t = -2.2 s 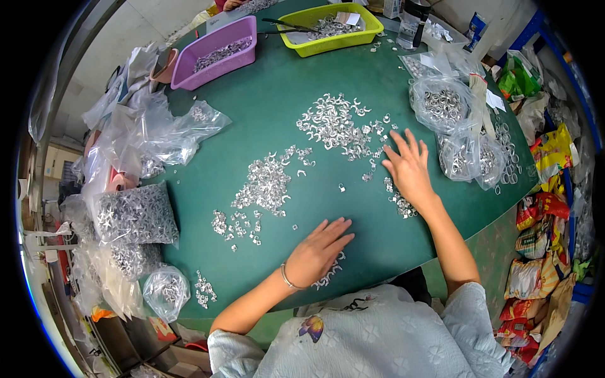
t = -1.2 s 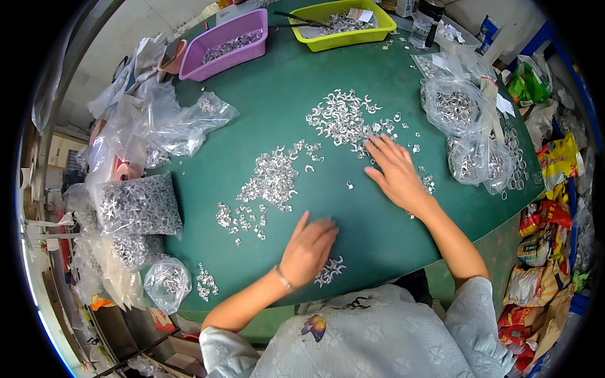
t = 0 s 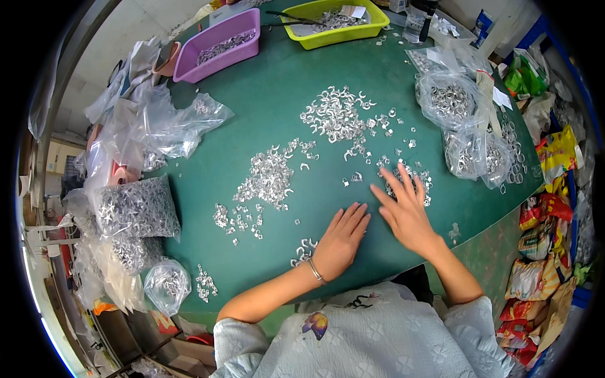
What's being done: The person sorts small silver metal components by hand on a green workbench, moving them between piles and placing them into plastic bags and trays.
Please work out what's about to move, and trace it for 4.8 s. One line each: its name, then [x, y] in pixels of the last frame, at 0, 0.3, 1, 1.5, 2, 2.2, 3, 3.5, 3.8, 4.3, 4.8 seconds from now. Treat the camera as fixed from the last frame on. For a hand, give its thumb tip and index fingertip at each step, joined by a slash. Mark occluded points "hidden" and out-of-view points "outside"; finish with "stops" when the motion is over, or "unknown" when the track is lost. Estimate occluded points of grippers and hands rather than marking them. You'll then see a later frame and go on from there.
left hand: [358, 234]/[367, 216] [343, 257]/[350, 242] [350, 257]/[357, 236] [338, 248]/[349, 218] [335, 263]/[348, 241] [338, 199]/[347, 171] [325, 217]/[321, 188] [341, 221]/[344, 195] [312, 223]/[310, 198] [330, 230]/[333, 205] [325, 241]/[319, 211]
right hand: [379, 215]/[372, 193] [374, 217]/[369, 191] [371, 217]/[367, 190] [355, 275]/[359, 231] [390, 220]/[394, 186] [379, 164]/[385, 136] [392, 202]/[386, 182] [363, 208]/[359, 183] [362, 246]/[357, 219] [370, 235]/[371, 207] [357, 265]/[352, 232]

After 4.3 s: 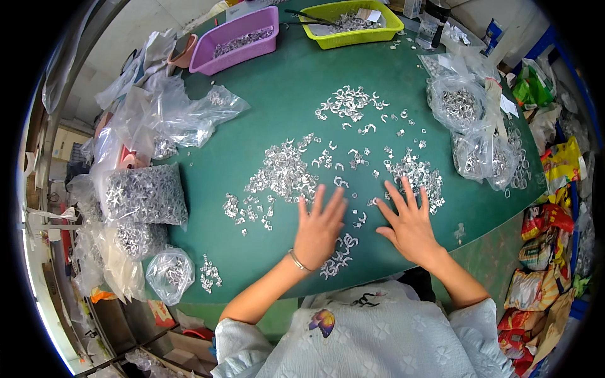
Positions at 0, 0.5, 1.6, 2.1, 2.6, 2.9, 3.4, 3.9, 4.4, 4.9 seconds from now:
left hand: [338, 226]/[343, 201] [332, 237]/[328, 206] [349, 244]/[352, 236] [352, 241]/[356, 233] [328, 223]/[335, 199] [308, 217]/[302, 192] [336, 249]/[339, 227] [348, 256]/[353, 235] [324, 185]/[315, 161] [341, 192]/[344, 164]
right hand: [378, 232]/[380, 204] [364, 262]/[360, 228] [371, 259]/[366, 229] [370, 232]/[369, 200] [349, 244]/[345, 213] [339, 222]/[337, 189] [347, 239]/[340, 209] [384, 208]/[387, 175] [398, 175]/[405, 149] [358, 184]/[355, 159]

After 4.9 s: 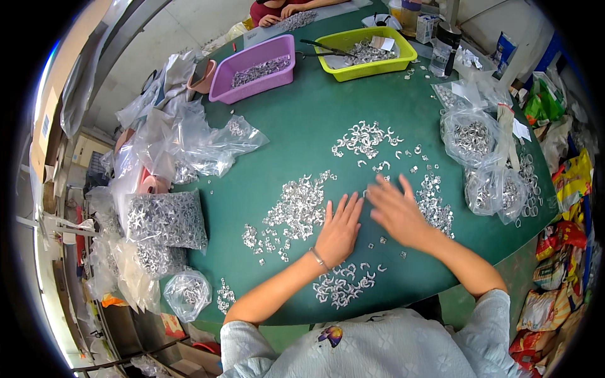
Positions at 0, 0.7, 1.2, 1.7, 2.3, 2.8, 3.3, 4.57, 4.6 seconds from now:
bunch of mixed silver metal pieces: [364, 139] [372, 202] [402, 208] [410, 207] stops
left hand: [356, 225]/[359, 199] [357, 298]/[360, 266] [358, 298]/[364, 270] [354, 248]/[368, 224] [352, 282]/[357, 263] [348, 243]/[347, 221] [348, 201]/[344, 194] [350, 282]/[355, 264] [349, 283]/[355, 265]
right hand: [372, 219]/[370, 194] [371, 238]/[359, 211] [393, 252]/[390, 225] [379, 253]/[382, 223] [369, 237]/[364, 213] [361, 226]/[356, 202] [374, 246]/[366, 231] [383, 276]/[380, 251] [384, 275]/[380, 252]

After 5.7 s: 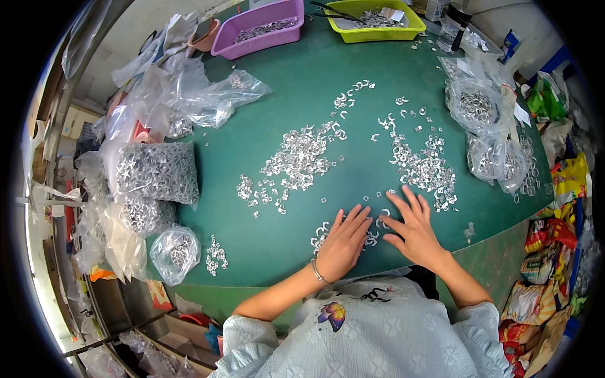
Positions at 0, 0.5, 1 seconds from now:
pile of silver crescent pieces: [346, 237] [340, 238] [319, 255]
left hand: [361, 239]/[371, 219] [369, 254]/[383, 234] [339, 292]/[358, 283]
right hand: [385, 238]/[384, 219] [400, 221]/[399, 201] [358, 250]/[345, 216]

